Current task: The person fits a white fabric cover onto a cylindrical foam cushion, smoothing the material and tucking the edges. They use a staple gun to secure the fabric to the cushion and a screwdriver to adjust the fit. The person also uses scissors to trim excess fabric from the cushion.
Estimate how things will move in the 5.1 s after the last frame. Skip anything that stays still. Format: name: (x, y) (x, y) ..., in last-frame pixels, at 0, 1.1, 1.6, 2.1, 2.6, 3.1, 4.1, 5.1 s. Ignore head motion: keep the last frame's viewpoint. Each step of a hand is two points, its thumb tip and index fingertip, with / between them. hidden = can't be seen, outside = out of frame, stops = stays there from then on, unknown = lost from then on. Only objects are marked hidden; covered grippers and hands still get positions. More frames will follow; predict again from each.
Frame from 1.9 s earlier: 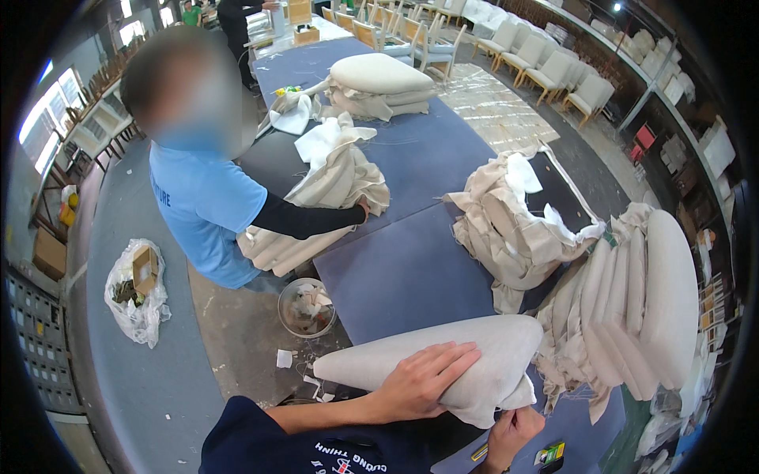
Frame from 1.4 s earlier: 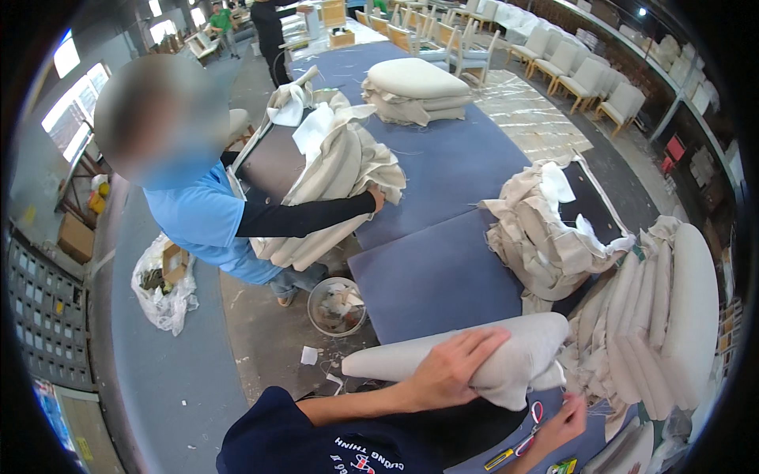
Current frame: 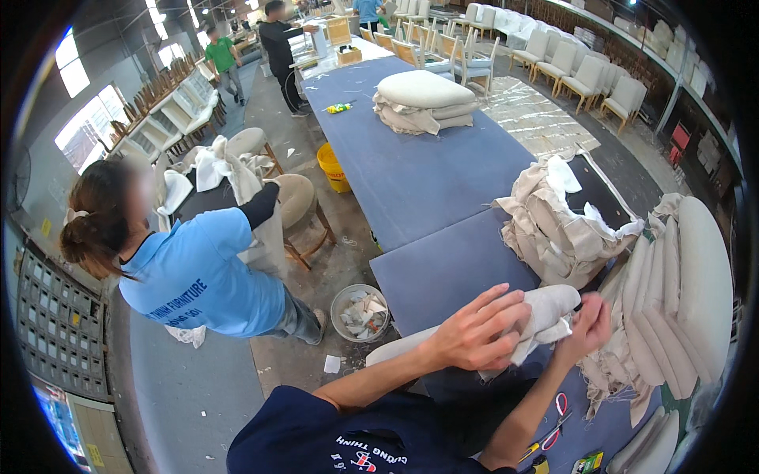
beige fabric-covered seat cushion: (510, 332) (505, 309) (502, 315) (488, 299) (518, 316) (541, 303) (546, 303) (554, 313)
thin black metal tucking tool: hidden hidden (537, 326) (520, 371) (590, 341) (567, 337) (563, 327) (532, 350)
left hand: (511, 355)/(506, 334) (544, 268)/(541, 273) (545, 275)/(541, 281) (532, 252)/(530, 242) (522, 299)/(522, 287) (522, 277)/(512, 291) (528, 296)/(523, 295) (534, 306)/(529, 303)
right hand: (592, 297)/(579, 303) (514, 318)/(514, 324) (516, 304)/(517, 305) (507, 362)/(495, 368) (565, 331)/(556, 321) (533, 316)/(537, 298) (532, 322)/(537, 319) (531, 373)/(538, 366)

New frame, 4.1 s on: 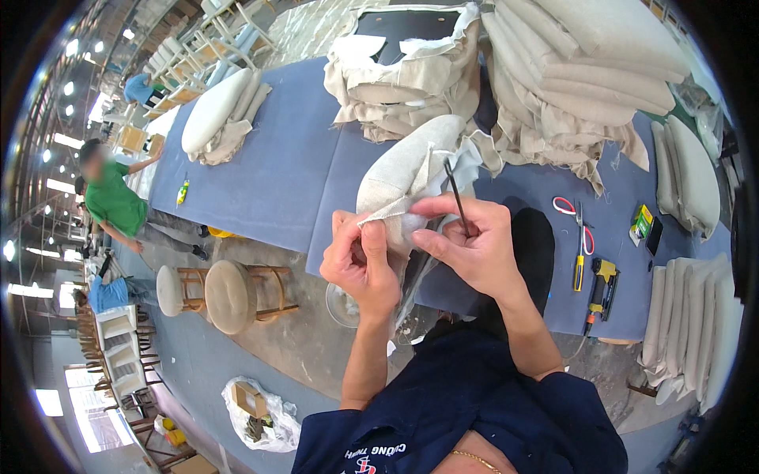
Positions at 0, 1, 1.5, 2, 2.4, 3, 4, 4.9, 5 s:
beige fabric-covered seat cushion: (409, 196) (426, 197) (444, 196) (500, 206) (511, 191) (502, 174) (498, 188) (499, 181) (503, 182)
thin black metal tucking tool: (455, 196) (450, 244) (458, 256) hidden hidden hidden hidden hidden hidden
left hand: (378, 216)/(380, 214) (391, 221)/(391, 216) (436, 234)/(427, 233) (500, 249)/(520, 216) (529, 202)/(551, 186) (546, 182)/(562, 164) (543, 193)/(557, 179) (525, 194)/(539, 181) (530, 198)/(545, 186)
right hand: (414, 229)/(419, 218) (474, 263)/(474, 251) (464, 270)/(461, 264) (498, 284)/(502, 271) (534, 248)/(536, 240) (543, 216)/(546, 221) (534, 234)/(541, 252) (516, 251)/(528, 275) (516, 246)/(526, 271)

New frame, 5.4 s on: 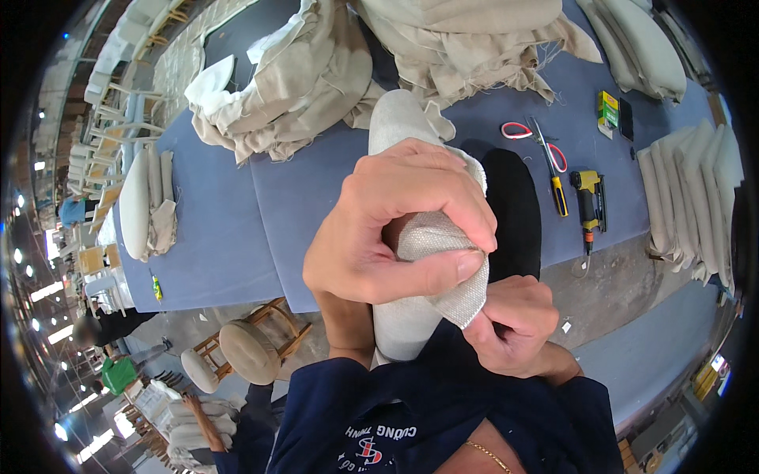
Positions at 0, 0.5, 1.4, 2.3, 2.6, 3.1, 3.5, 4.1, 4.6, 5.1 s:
beige fabric-covered seat cushion: (417, 237) (412, 255) (293, 288) (328, 247) (337, 216) (329, 207) (324, 210) (310, 238) (331, 206) (337, 195)
thin black metal tucking tool: hidden hidden (442, 265) hidden hidden hidden hidden (424, 211) hidden hidden
left hand: (461, 270)/(472, 245) (477, 276)/(485, 266) (244, 321)/(203, 267) (322, 322)/(258, 328) (338, 307)/(267, 303) (345, 301)/(288, 296) (340, 292)/(284, 285) (322, 303)/(276, 298) (340, 299)/(286, 294) (356, 301)/(299, 299)
right hand: (452, 307)/(476, 328) (477, 313)/(492, 327) (451, 279)/(438, 268) (410, 218)/(410, 213) (400, 254)/(399, 250) (394, 280)/(393, 276) (399, 275)/(400, 274) (416, 226)/(412, 226) (398, 219)/(395, 209) (402, 212)/(403, 219)

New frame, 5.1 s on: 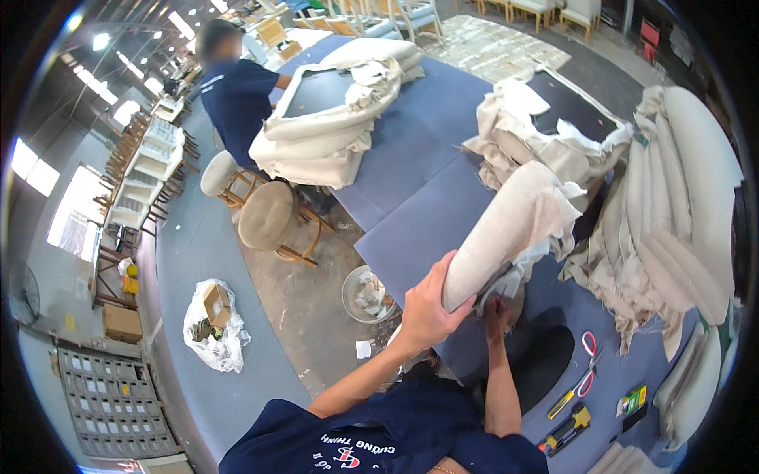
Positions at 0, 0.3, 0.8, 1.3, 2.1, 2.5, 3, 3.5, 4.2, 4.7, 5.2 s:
beige fabric-covered seat cushion: (504, 243) (498, 246) (467, 263) (479, 259) (504, 265) (504, 266) (503, 270) (520, 281) (542, 315) stops
thin black metal tucking tool: hidden hidden (549, 297) (555, 270) (531, 274) (519, 275) (499, 283) (520, 324) hidden hidden hidden
left hand: (471, 296)/(455, 252) (465, 301)/(447, 255) (481, 257)/(446, 191) (482, 244)/(472, 232) (490, 241)/(503, 229) (485, 241)/(494, 231) (493, 257)/(498, 249) (519, 315)/(511, 304) (557, 359)/(584, 331) (553, 361)/(582, 346) (554, 370)/(580, 353)
right hand: (493, 298)/(487, 302) (527, 317)/(523, 317) (530, 288)/(531, 278) (515, 259)/(514, 252) (508, 256)/(521, 240) (519, 296)/(520, 281) (502, 301)/(496, 313) (516, 331)/(506, 344) (544, 376)/(530, 391) (538, 388)/(532, 401) (535, 391)/(528, 401)

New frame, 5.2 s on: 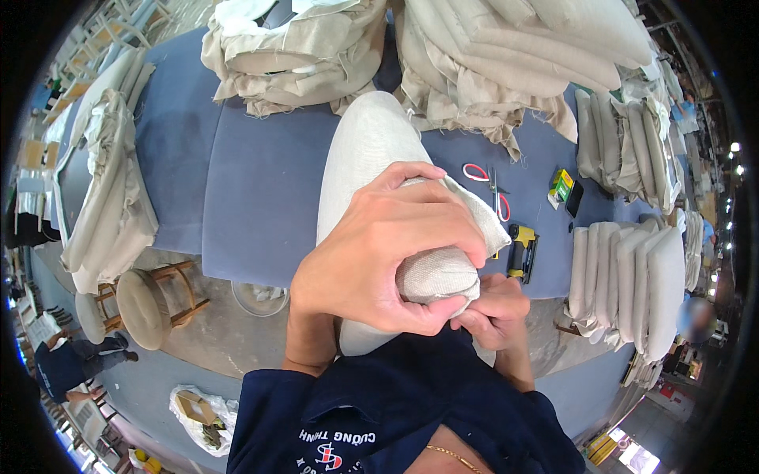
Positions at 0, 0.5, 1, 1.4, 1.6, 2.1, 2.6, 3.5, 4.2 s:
beige fabric-covered seat cushion: (385, 231) (346, 243) (226, 316) (232, 313) (244, 305) (308, 310) (334, 286) (360, 222) (367, 190)
left hand: (451, 295)/(471, 262) (462, 306)/(471, 272) (230, 304)/(208, 278) (227, 302)/(183, 298) (253, 299)/(204, 302) (352, 345)/(283, 326) (361, 326)/(294, 286) outside/(552, 432) (196, 326)/(284, 208)
right hand: (451, 312)/(454, 320) (467, 302)/(458, 303) (486, 203)/(479, 208) (481, 205)/(483, 209) (485, 195)/(489, 191) (299, 284)/(281, 251) (417, 232)/(368, 170) (336, 241)/(325, 203) (321, 208)/(319, 176)

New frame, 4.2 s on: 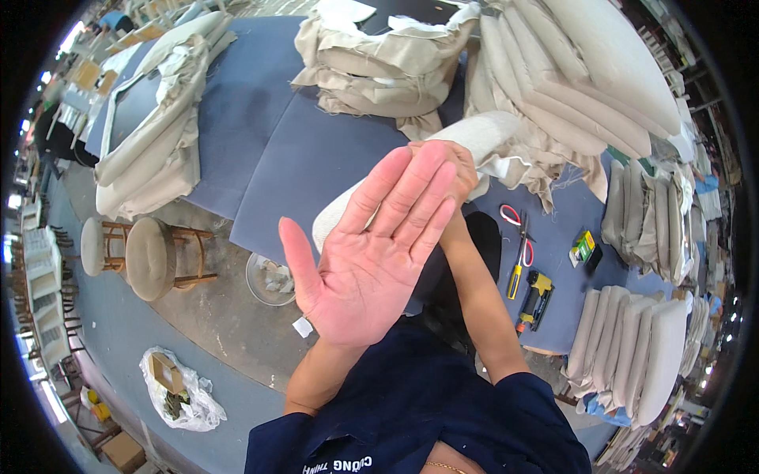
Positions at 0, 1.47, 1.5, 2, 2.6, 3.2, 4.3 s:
beige fabric-covered seat cushion: (439, 178) (395, 166) (401, 159) (428, 160) (434, 174) (372, 167) (423, 179)
yellow and black pneumatic staple gun: (535, 300) (535, 300) (535, 300) (533, 299) (554, 298) (380, 261) (493, 240)
left hand: (274, 220)/(398, 148) (305, 219)/(292, 179) (303, 216)/(288, 176) (323, 165)/(301, 125) (309, 173)/(286, 148) (314, 218)/(308, 170) (404, 127)/(407, 116)
right hand: (399, 181)/(400, 158) (302, 251)/(297, 241) (302, 252)/(298, 243) (512, 300)/(533, 299) (535, 281)/(542, 281) (375, 269)/(371, 259) (458, 247)/(461, 234)

